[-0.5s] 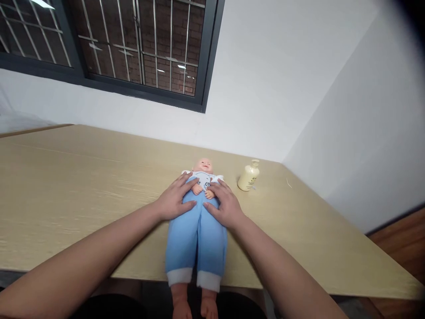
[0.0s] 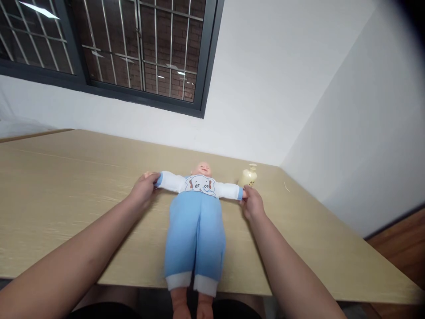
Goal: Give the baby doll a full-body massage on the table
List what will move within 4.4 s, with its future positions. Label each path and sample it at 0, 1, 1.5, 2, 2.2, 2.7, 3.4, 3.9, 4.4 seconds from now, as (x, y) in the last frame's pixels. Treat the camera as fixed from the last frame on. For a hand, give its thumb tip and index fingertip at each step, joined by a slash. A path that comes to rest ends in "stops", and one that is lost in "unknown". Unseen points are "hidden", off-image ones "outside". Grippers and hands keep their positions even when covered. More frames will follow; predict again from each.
baby doll in blue overalls: (199, 204) (208, 207) stops
left hand: (161, 174)/(161, 174) (174, 195)/(165, 197) (196, 250)/(217, 245) (196, 220)/(204, 202) (199, 211)/(205, 201) (196, 232)/(208, 205) (199, 211)/(205, 201) (192, 233)/(207, 209) unknown
right hand: (245, 186)/(244, 187) (241, 187)/(243, 184) (240, 186)/(242, 184) (234, 189)/(242, 177) (216, 201)/(219, 180) (245, 185)/(245, 183) (214, 203)/(214, 185) unknown

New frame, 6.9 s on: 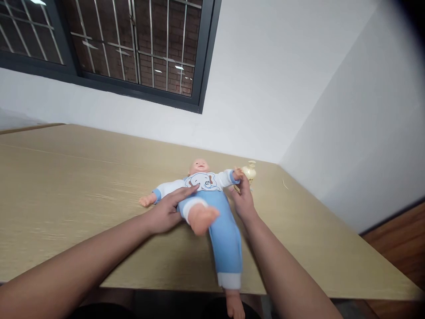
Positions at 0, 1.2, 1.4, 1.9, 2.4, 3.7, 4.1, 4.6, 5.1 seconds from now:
baby doll in blue overalls: (208, 201) (206, 201) (206, 201) (207, 202) (207, 201) (203, 199) (195, 193) (191, 195) (190, 195)
left hand: (190, 211)/(199, 188) (188, 211)/(196, 186) (190, 209)/(199, 191) (190, 218)/(201, 196) (189, 219)/(198, 188) (186, 220)/(200, 207) (176, 211)/(187, 193) (176, 212)/(184, 197) (177, 208)/(183, 181)
right hand: (229, 188)/(236, 173) (230, 188)/(239, 173) (213, 200)/(220, 177) (236, 184)/(241, 175) (235, 185)/(243, 173) unknown

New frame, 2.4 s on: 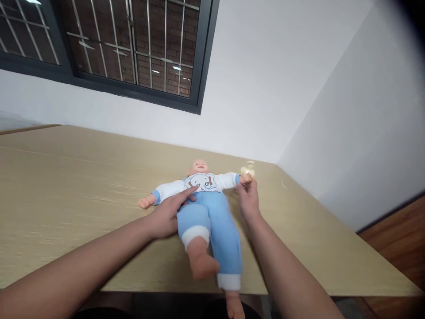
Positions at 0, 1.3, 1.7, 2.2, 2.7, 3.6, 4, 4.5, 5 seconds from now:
baby doll in blue overalls: (207, 202) (203, 199) (194, 194) (191, 196) (190, 196) stops
left hand: (189, 219)/(198, 188) (186, 221)/(200, 207) (176, 212)/(186, 194) (176, 214)/(184, 198) (177, 209)/(183, 182) unknown

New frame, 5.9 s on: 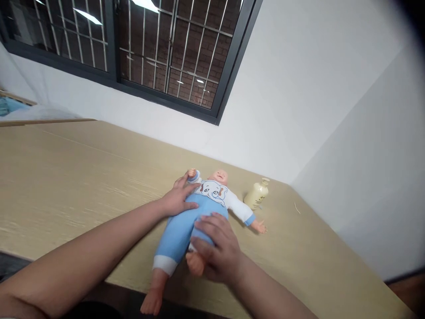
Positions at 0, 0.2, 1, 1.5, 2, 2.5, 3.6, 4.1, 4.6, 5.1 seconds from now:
left hand: (198, 206)/(199, 185) (198, 205)/(204, 191) (197, 204)/(191, 179) (196, 202)/(202, 188) (198, 203)/(190, 175) (199, 203)/(207, 192) (200, 205)/(202, 189) (198, 205)/(187, 179) (200, 206)/(204, 190) (198, 200)/(186, 181)
right hand: (193, 260)/(190, 245) (199, 232)/(198, 222) (178, 306)/(176, 271) (199, 237)/(193, 225) (179, 286)/(175, 270) (199, 236)/(197, 221) (199, 240)/(196, 227) (184, 306)/(191, 280) (209, 229)/(208, 215) (213, 245)/(215, 216)

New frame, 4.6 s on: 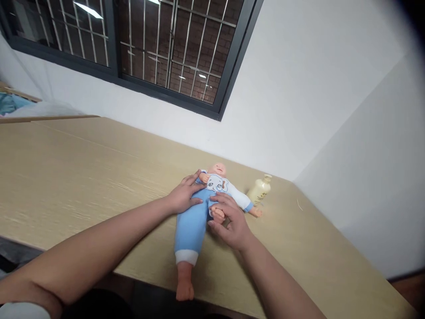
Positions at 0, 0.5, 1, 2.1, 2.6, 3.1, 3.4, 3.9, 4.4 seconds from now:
baby doll in blue overalls: (207, 199) (208, 198) (209, 198) (203, 195) (204, 199) (204, 204) (205, 206) (205, 207) (207, 210)
left hand: (202, 201)/(206, 186) (200, 196)/(188, 177) (198, 194)/(187, 180) (196, 180)/(208, 188) unknown
right hand: (210, 224)/(210, 210) (215, 239)/(216, 211) (196, 289)/(196, 253) (217, 212)/(219, 191) unknown

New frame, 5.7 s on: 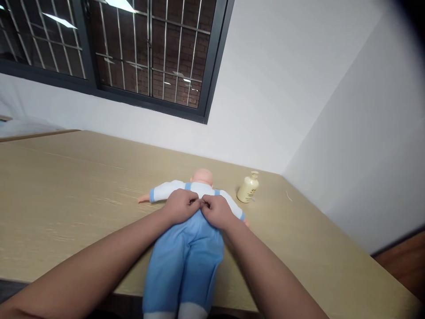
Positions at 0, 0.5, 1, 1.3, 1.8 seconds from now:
left hand: (199, 200)/(192, 208) (198, 199)/(195, 205) (197, 199)/(200, 195) (198, 199)/(199, 201) (198, 199)/(200, 192)
right hand: (203, 204)/(204, 209) (202, 203)/(204, 206) (202, 200)/(204, 197) (204, 198)/(206, 204) (206, 197)/(203, 193)

